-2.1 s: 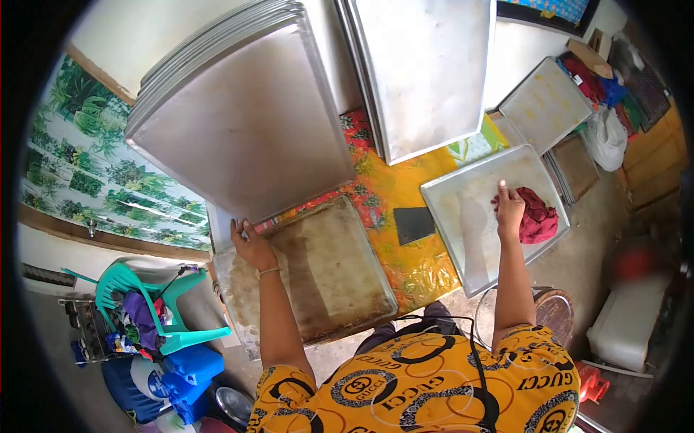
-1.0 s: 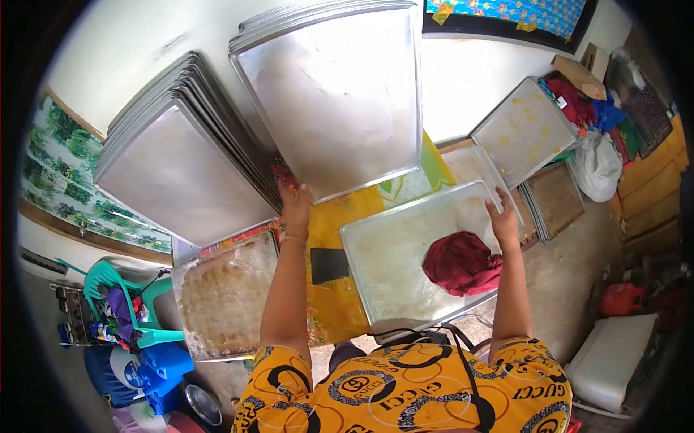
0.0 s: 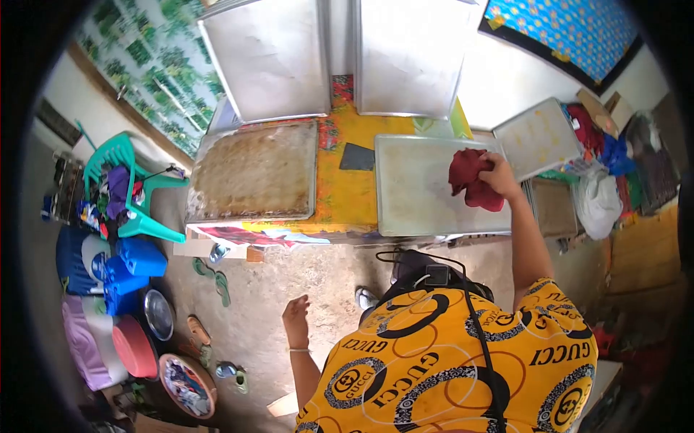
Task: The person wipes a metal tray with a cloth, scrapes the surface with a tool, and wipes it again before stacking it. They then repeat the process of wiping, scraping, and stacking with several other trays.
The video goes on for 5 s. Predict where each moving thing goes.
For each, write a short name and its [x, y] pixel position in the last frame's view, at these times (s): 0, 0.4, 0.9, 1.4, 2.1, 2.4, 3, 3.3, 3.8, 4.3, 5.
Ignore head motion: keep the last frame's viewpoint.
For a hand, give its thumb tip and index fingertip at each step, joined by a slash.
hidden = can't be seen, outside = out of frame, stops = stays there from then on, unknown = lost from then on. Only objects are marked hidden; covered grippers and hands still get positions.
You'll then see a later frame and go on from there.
dark red cloth: [475, 179] [490, 124] [452, 116] [457, 120] stops
dark flat scraper: [357, 158] [357, 158] [357, 158] [357, 158] [342, 153] [347, 140] [396, 260] [449, 229] [539, 188] [517, 176] [446, 171]
left hand: [301, 300]/[306, 298] [332, 327]/[325, 325] [397, 333]/[397, 333] [416, 329]/[390, 343] [420, 356]/[407, 361] [402, 337]/[389, 340] [402, 328]/[390, 332] [404, 330]/[393, 334] [416, 351]/[407, 355] [386, 298]/[377, 296] [304, 106]/[298, 108]
right hand: [480, 174]/[481, 158] [499, 116]/[502, 107] [472, 120]/[465, 105] [407, 157]/[398, 139] [344, 163]/[348, 151] [353, 135]/[357, 139] [413, 260]/[400, 258] [470, 232]/[454, 226] [544, 201]/[542, 192] [529, 183]/[526, 182] [453, 182]/[446, 175]

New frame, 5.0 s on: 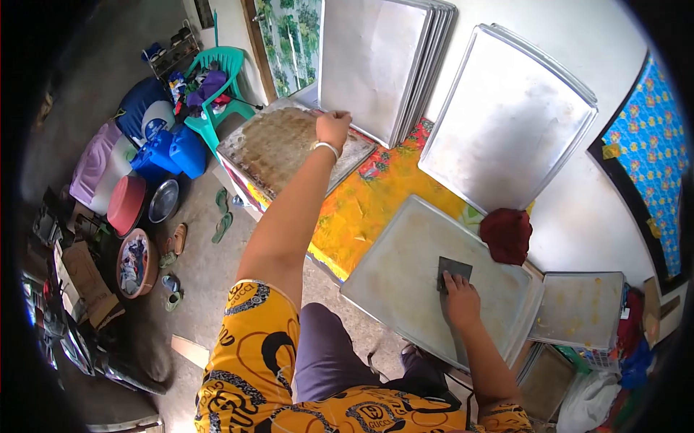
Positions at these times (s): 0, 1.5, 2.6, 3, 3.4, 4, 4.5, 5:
dark flat scraper: [453, 275] [454, 270] [526, 332] [466, 373] [477, 326] [436, 326] [435, 288] [418, 252]
left hand: [351, 116]/[347, 116] [342, 98]/[335, 100] [346, 338]/[337, 316] [424, 350]/[437, 337] [421, 346]/[433, 335] stops
right hand: [450, 290]/[448, 277] [449, 296]/[450, 275] [531, 328]/[531, 317] [459, 381]/[454, 367] [467, 331]/[468, 316] [434, 326]/[430, 313] [431, 296]/[425, 283] [409, 267]/[408, 260]

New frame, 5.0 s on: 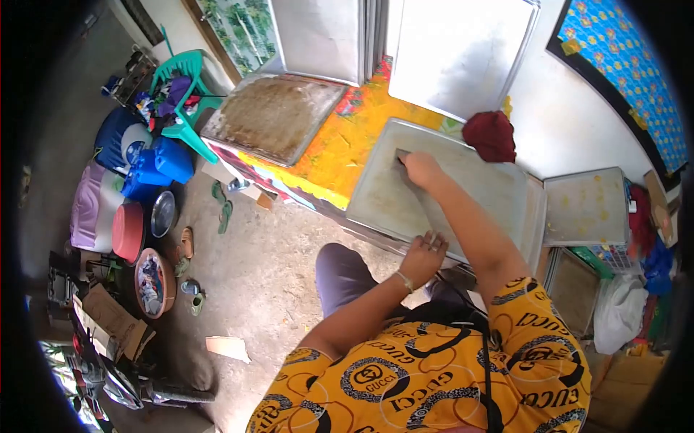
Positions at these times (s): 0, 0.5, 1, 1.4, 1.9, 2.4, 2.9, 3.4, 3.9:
dark flat scraper: [407, 160] [392, 184] [464, 238] [476, 265] [465, 268] [440, 250] [446, 187] [474, 246] [487, 253]
left hand: [436, 256]/[442, 242] [437, 258]/[440, 244] [438, 258]/[447, 240] [346, 276]/[323, 268] [361, 232]/[362, 233] [368, 229]/[381, 229] [369, 229]/[382, 230] [375, 240]/[392, 240] [348, 230]/[361, 225]
right hand: [404, 179]/[401, 174] [385, 190]/[386, 186] [469, 246]/[460, 231] [485, 280]/[476, 261] [470, 280]/[462, 264] [439, 263]/[433, 248] [443, 191]/[442, 190] [484, 259]/[466, 252] [501, 265]/[480, 259]

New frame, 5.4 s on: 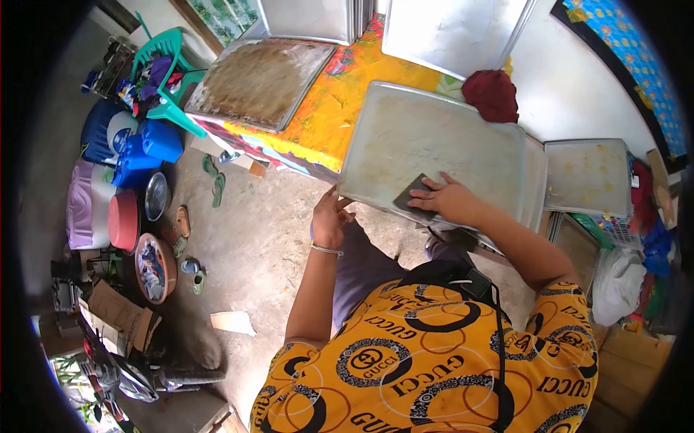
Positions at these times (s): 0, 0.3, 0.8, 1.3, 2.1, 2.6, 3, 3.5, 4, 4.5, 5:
dark flat scraper: [420, 197] [391, 136] [386, 182] [377, 190] [380, 140] [398, 129] [455, 148] [445, 171] [424, 161] [499, 156] [489, 247]
pale metal baking tray: [434, 157] [441, 158] [435, 164] [440, 165] [440, 167] [444, 171] [452, 171] [459, 175] [462, 175] [455, 169] [456, 167]
left hand: [334, 193]/[342, 186] [346, 204]/[354, 200] [339, 211]/[360, 209] [346, 214]/[361, 217] [348, 216]/[364, 223] [349, 220]/[365, 227] [349, 219]/[363, 225] [347, 216]/[360, 221] [348, 215]/[360, 221] [329, 177]/[326, 175] [449, 213]/[468, 195]
right hand: [435, 208]/[412, 205] [391, 145]/[380, 134] [388, 192]/[379, 176] [372, 196]/[373, 184] [372, 148]/[373, 139] [386, 134]/[389, 132] [439, 154]/[442, 153] [436, 178]/[440, 174] [417, 167]/[418, 164] [507, 164]/[494, 154] [488, 262]/[483, 242]

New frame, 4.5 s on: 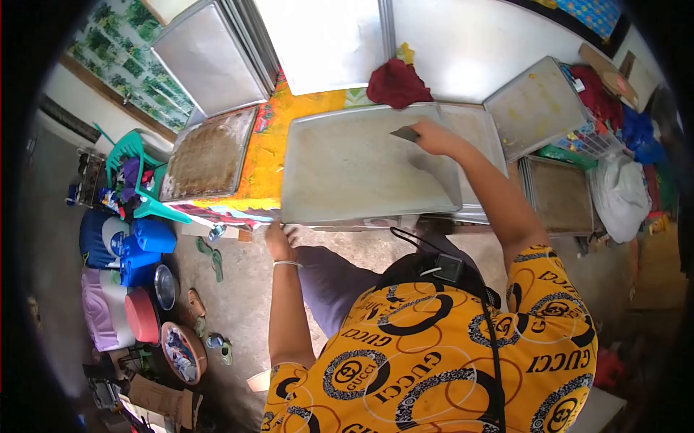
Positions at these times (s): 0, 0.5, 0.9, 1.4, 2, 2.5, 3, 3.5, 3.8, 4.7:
dark flat scraper: [408, 133] [438, 218] [420, 211] [399, 148] [401, 148] [398, 143] [399, 149] [402, 187] [394, 138] [380, 159]
pale metal baking tray: [369, 163] [372, 162] [351, 172] [346, 175] [343, 175] [342, 174] [339, 175] stops
left hand: [277, 215]/[277, 215] [389, 204]/[398, 181] [374, 218]/[377, 195] [369, 220]/[374, 198] [366, 223]/[372, 200] [366, 222]/[372, 198] [365, 221]/[371, 199] [365, 222]/[371, 200] [365, 223]/[371, 200] [326, 237]/[324, 215]
right hand: [417, 136]/[403, 134] [444, 232]/[430, 216] [425, 226]/[412, 210] [402, 157]/[392, 146] [405, 157]/[393, 144] [403, 148]/[390, 138] [403, 151]/[391, 141] [408, 198]/[394, 183] [398, 144]/[387, 134] [381, 167]/[379, 159]

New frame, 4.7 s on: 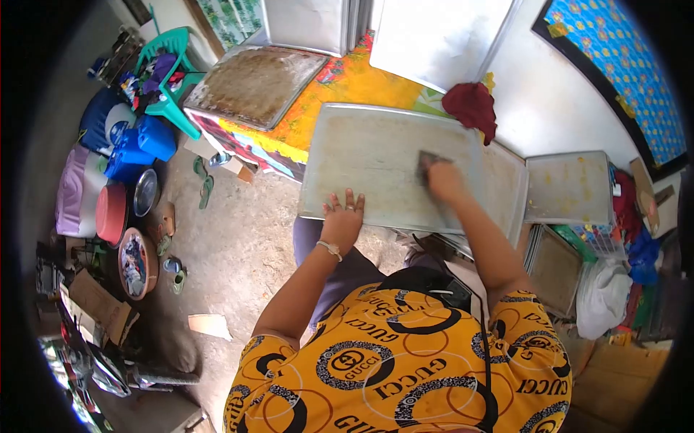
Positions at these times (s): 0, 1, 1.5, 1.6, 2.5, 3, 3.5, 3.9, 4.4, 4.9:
dark flat scraper: [433, 167] [324, 224] [337, 174] [336, 180] [355, 124] [454, 142] [431, 181] [388, 178] [281, 234] [250, 262]
left hand: [351, 217]/[358, 195] [300, 234]/[307, 219] [300, 230]/[309, 220] [301, 229]/[310, 223] [307, 223]/[311, 222] [305, 220]/[309, 220] [294, 213]/[289, 213] [351, 320]/[350, 299] [270, 247]/[278, 239] [247, 272]/[254, 268]
right hand: [431, 175]/[431, 166] [335, 235]/[318, 220] [332, 181]/[328, 166] [332, 191]/[329, 175] [350, 127]/[346, 123] [458, 148]/[450, 134] [436, 192]/[430, 179] [394, 194]/[379, 177] [355, 197]/[353, 148] [471, 104]/[490, 95]

